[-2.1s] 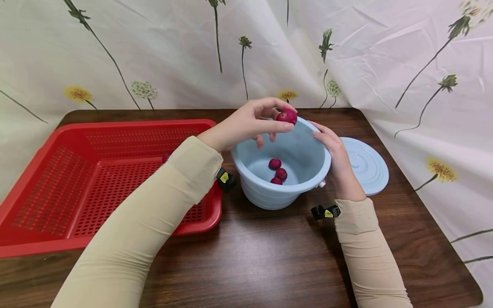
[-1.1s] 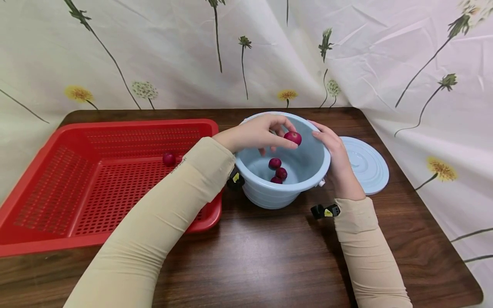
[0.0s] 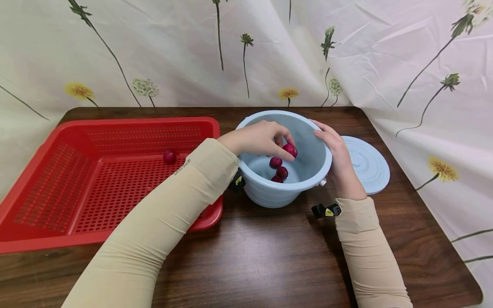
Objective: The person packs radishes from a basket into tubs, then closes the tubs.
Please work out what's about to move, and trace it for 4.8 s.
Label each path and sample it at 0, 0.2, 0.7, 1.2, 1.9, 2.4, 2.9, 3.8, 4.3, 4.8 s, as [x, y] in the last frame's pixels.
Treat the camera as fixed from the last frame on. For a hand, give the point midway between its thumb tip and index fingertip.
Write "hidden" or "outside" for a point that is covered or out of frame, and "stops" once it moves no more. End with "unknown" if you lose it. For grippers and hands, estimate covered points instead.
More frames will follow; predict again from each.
red radish: [290, 151] [291, 172] stops
red radish: [169, 157] [169, 157] [169, 157] [169, 157] [169, 157] [169, 157] [169, 157] [185, 156] [208, 131] [258, 108]
left hand: [282, 154] [283, 152] [285, 132] [241, 104] [187, 137] [166, 151] [160, 159] [181, 157] [202, 132] [250, 107]

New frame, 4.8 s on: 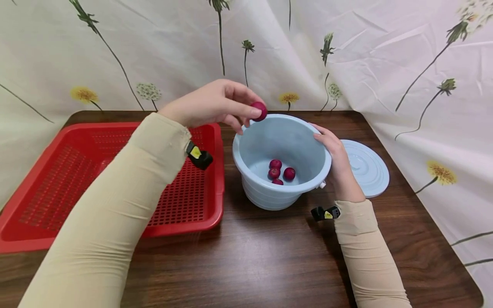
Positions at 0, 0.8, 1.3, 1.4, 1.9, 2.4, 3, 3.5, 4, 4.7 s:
red radish: [258, 111] [306, 99] [304, 121] [301, 126] [299, 138] [295, 146] [294, 183] stops
left hand: [251, 111] [299, 100] [298, 123] [297, 128] [293, 143] [288, 150] [295, 139] [318, 113] [369, 116] [363, 175]
right hand: [301, 128] [302, 128] [302, 127] [302, 127] [301, 128] [301, 128] [302, 128] [326, 116] [381, 112] [404, 131]

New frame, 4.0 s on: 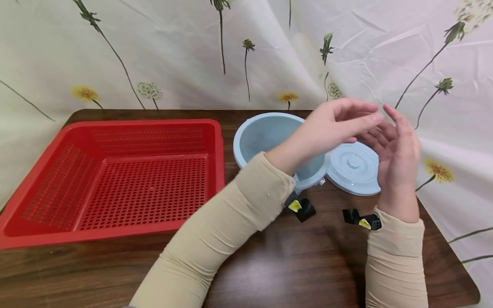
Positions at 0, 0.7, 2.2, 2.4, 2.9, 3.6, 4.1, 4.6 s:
light blue round lid: [354, 167] [354, 167] [354, 166] [356, 167] [358, 162] [378, 146] [372, 133] [346, 121]
left hand: [368, 114] [362, 172] [324, 161] [325, 163] [332, 166] [363, 170] [362, 160] [325, 141]
right hand: [380, 111] [402, 129] [373, 153] [376, 153] [381, 148] [405, 131] [404, 123] [380, 119]

